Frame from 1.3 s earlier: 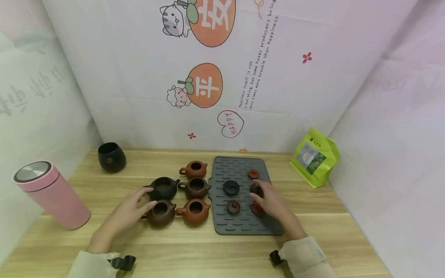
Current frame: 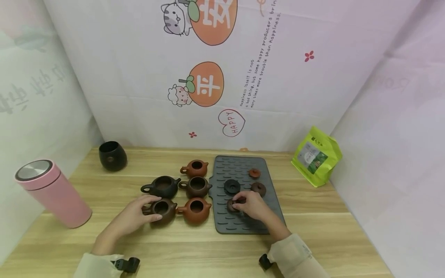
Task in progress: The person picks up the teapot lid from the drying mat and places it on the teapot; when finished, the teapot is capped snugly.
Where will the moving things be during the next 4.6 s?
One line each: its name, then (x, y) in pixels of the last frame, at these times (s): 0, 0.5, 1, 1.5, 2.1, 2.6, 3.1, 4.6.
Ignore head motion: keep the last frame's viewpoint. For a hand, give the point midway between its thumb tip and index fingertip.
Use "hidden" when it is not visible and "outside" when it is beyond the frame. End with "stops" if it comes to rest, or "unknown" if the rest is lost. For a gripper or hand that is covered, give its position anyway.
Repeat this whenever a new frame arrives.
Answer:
dark brown teapot lid: (234, 205) (220, 197) (197, 194) (176, 200) (160, 206) (160, 208) (161, 207) hidden
left hand: (166, 206) (165, 205) (164, 206) (164, 206) (164, 206) (164, 206) (164, 206) (199, 203)
right hand: (236, 204) (224, 196) (201, 193) (178, 200) (165, 204) (163, 206) (172, 200) (256, 198)

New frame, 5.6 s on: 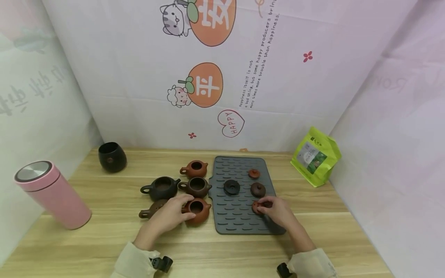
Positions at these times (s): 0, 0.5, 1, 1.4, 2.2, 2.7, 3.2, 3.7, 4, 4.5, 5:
red clay teapot lid: (259, 207) (258, 206) (252, 199) (241, 197) (210, 198) (198, 204) stops
left hand: (199, 207) (199, 207) (199, 207) (199, 207) (199, 207) (198, 207) (198, 206) (198, 205) (191, 197) (170, 182) (166, 182)
right hand: (262, 207) (263, 205) (256, 199) (245, 197) (215, 199) (204, 203) (199, 206) (203, 201) (216, 194) (230, 187) (236, 186)

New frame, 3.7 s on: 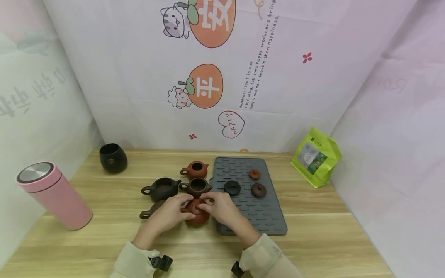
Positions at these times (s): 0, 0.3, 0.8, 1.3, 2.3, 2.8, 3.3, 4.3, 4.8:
black teapot lid: (232, 188) (232, 188) (232, 188) (232, 188) (231, 187) (228, 179) (218, 176) (185, 176) (169, 180)
left hand: (199, 206) (191, 197) (171, 183) (167, 183) stops
right hand: (203, 202) (217, 194) (230, 188) (236, 186) (236, 185) (232, 178) (222, 174) (191, 174) (174, 177)

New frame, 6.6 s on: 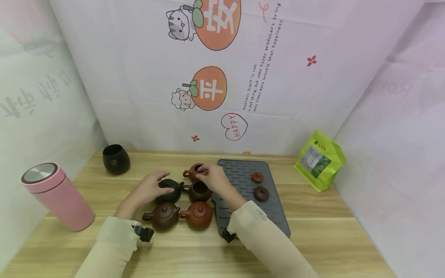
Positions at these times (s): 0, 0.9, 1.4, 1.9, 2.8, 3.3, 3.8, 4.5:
dark brown teapot lid: (261, 194) (261, 194) (261, 194) (261, 193) (260, 192) (248, 187) (227, 182) (205, 183)
left hand: (176, 180) (201, 185) stops
right hand: (200, 173) (240, 178) (261, 183) (268, 189) (265, 190) (253, 185) (232, 181) (209, 181)

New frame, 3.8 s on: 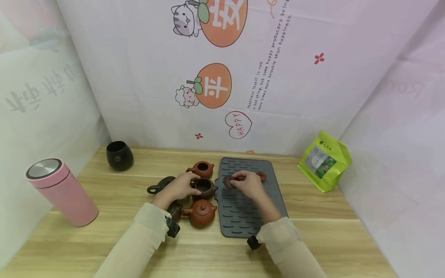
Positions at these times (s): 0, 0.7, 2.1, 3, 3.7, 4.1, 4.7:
dark brown teapot lid: (230, 181) (208, 182) (203, 186) stops
small red clay teapot lid: (261, 177) (261, 177) (261, 177) (261, 177) (260, 176) (257, 174) (232, 163)
left hand: (206, 185) (206, 185) (205, 180) (203, 164) (205, 169) stops
right hand: (236, 180) (212, 179) (220, 178) (263, 171) (266, 175) (262, 172) (236, 161)

